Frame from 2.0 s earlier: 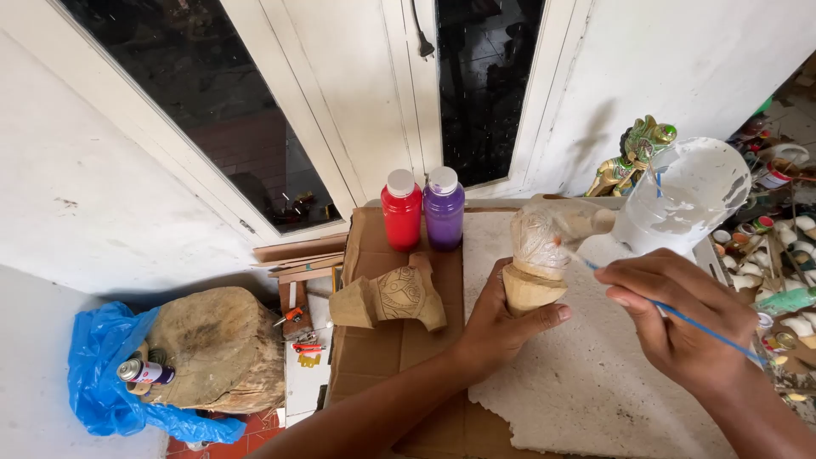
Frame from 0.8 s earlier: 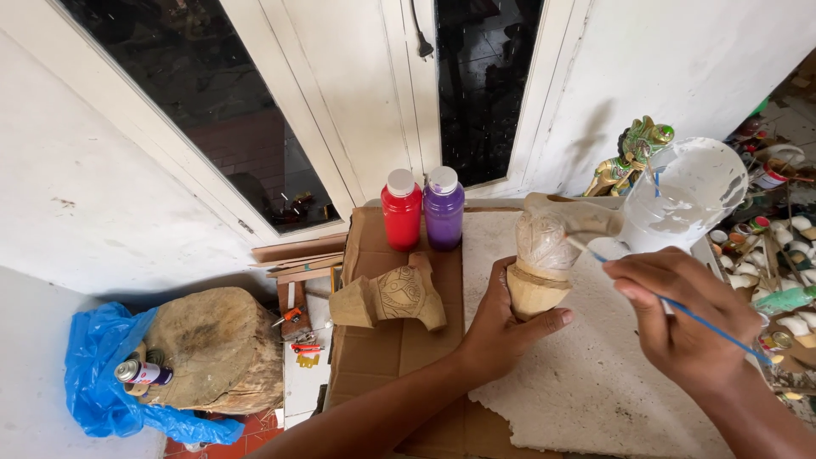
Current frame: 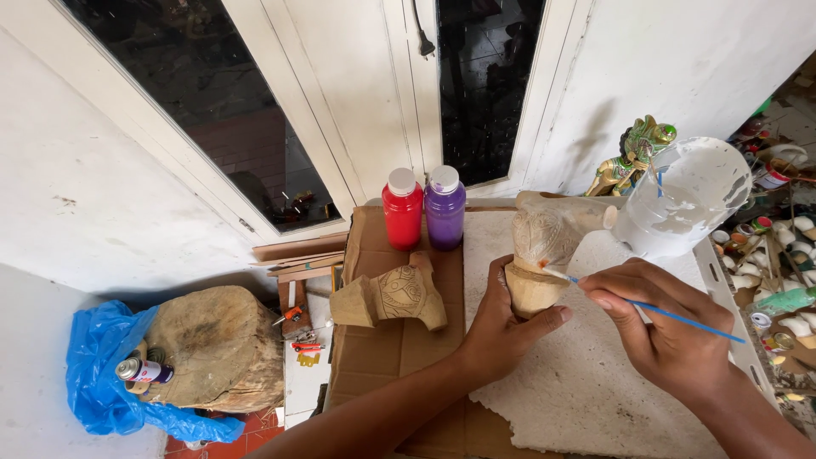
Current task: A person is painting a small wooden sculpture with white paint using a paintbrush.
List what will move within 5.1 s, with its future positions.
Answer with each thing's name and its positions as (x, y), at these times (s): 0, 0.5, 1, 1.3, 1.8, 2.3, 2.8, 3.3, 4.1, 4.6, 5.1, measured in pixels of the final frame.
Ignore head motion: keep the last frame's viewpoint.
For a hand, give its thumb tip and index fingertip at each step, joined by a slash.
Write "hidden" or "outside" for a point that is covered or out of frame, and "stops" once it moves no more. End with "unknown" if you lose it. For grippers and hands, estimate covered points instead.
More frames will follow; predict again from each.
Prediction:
thin blue paintbrush: (641, 303) (647, 308) (680, 301) (640, 310) (673, 300) (686, 308) (703, 294) (670, 318) (636, 323) (654, 314) (646, 316)
left hand: (565, 311)/(534, 265) (562, 310)/(533, 266) (561, 310)/(531, 263) (562, 310)/(532, 263) (566, 314)/(531, 262) (567, 320)/(527, 264) (566, 315)/(527, 264) (557, 308)/(522, 263) (559, 308)/(518, 266) stops
right hand: (598, 296)/(588, 283) (605, 300)/(595, 289) (633, 283)/(622, 270) (599, 300)/(586, 286) (625, 281)/(614, 276) (624, 292)/(624, 275) (663, 273)/(660, 273) (615, 307)/(612, 296) (584, 314)/(590, 300) (604, 298)/(610, 288) (596, 301)/(600, 289)

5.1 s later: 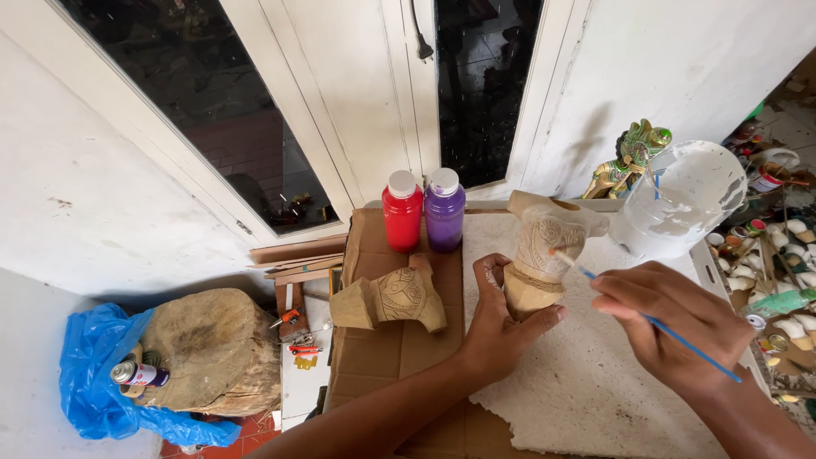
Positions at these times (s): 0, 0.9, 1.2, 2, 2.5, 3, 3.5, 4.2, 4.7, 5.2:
thin blue paintbrush: (645, 316) (647, 314) (652, 316) (660, 302) (668, 296) (654, 305) (622, 313) (622, 310) (648, 311) (658, 304)
right hand: (595, 302)/(600, 290) (608, 291)/(599, 289) (613, 287)/(602, 285) (628, 272)/(608, 275) (635, 267)/(614, 268) (612, 291)/(601, 281) (588, 304)/(577, 296) (593, 307)/(580, 296) (611, 302)/(596, 289) (616, 291)/(598, 278)

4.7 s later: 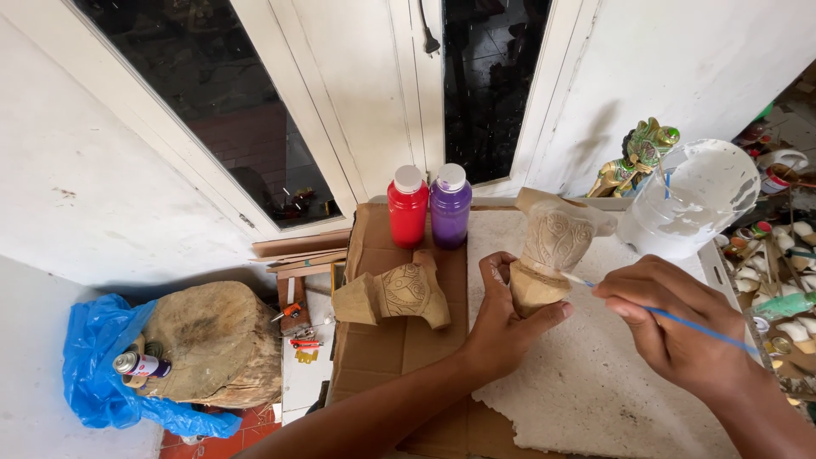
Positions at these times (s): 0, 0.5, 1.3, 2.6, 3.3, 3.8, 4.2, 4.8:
thin blue paintbrush: (657, 312) (666, 305) (700, 288) (717, 285) (712, 285) (667, 310) (674, 311) (668, 305)
right hand: (619, 303)/(603, 289) (624, 292)/(606, 278) (659, 266)/(635, 275) (688, 261)/(677, 272) (681, 260)/(658, 278) (606, 309)/(617, 296) (614, 300)/(621, 284) (621, 293)/(612, 282)

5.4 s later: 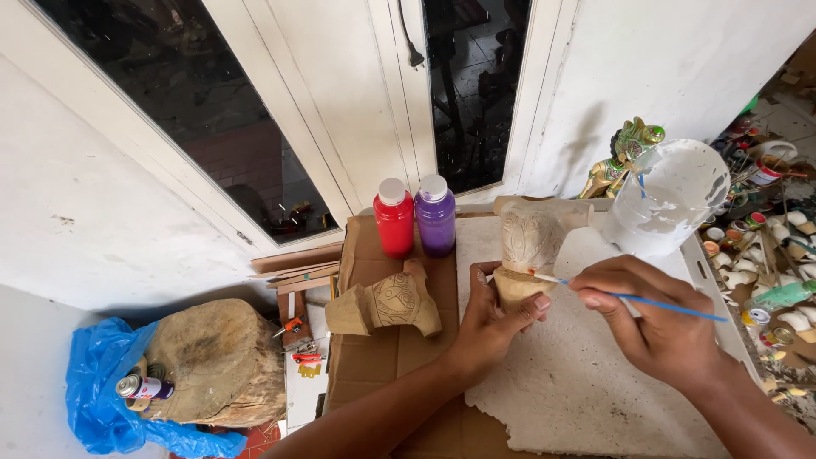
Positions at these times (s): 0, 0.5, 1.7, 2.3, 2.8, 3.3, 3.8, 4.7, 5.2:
thin blue paintbrush: (627, 296) (640, 293) (631, 282) (641, 280) (639, 292) (644, 277) (629, 281) (656, 264) (759, 182)
left hand: (543, 304)/(511, 275) (542, 299)/(516, 275) (536, 293)/(514, 272) (535, 296)/(513, 276) (534, 296)/(513, 274) (529, 292)/(511, 273) (522, 280)/(514, 274) stops
right hand: (589, 297)/(579, 282) (604, 285)/(586, 274) (598, 280)/(585, 276) (608, 265)/(591, 254) (593, 287)/(582, 272) (606, 268)/(590, 255) (592, 275)/(576, 258) (619, 253)/(603, 249) (724, 176)/(722, 187)

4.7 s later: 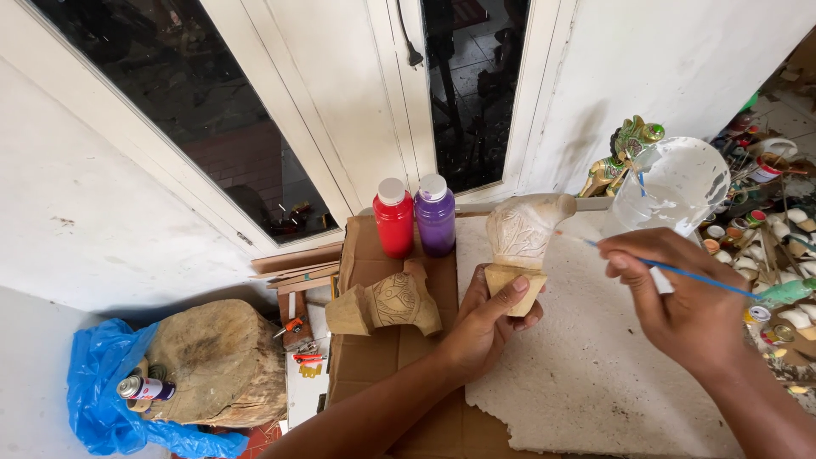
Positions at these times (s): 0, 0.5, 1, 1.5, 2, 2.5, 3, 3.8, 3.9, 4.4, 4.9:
thin blue paintbrush: (657, 264) (760, 182) (738, 180) (743, 194) (661, 285) (642, 278) (635, 282) (646, 267) (641, 272) stops
right hand: (620, 253)/(604, 249) (725, 175)/(723, 187) (711, 178)/(701, 189) (769, 180)/(739, 186) (623, 274)/(598, 261) (605, 267)/(589, 262) (594, 274)/(583, 264) (614, 251)/(595, 247) (608, 259)/(586, 257) (609, 260)/(590, 253) (607, 266)/(593, 264)

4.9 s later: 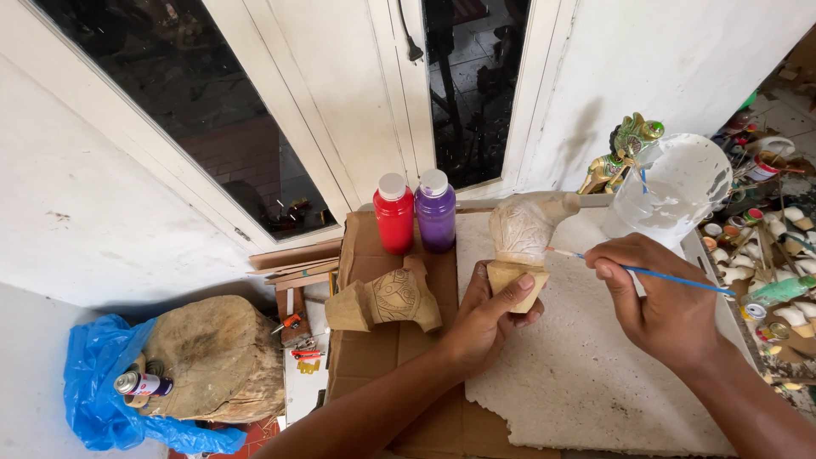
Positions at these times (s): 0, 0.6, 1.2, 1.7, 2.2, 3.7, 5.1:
thin blue paintbrush: (640, 270) (633, 272) (626, 283) (642, 274) (641, 270) (626, 286) (628, 289)
left hand: (527, 278)/(514, 272) (529, 279)/(512, 271) (526, 277)/(514, 270) (522, 278)/(512, 271) (518, 273)/(531, 269) (505, 270)/(532, 277) (520, 274)/(527, 281)
right hand: (608, 263)/(593, 261) (598, 267)/(584, 257) (589, 281)/(577, 263) (605, 270)/(587, 254) (603, 263)/(588, 251) (589, 284)/(577, 267) (585, 284)/(575, 267)

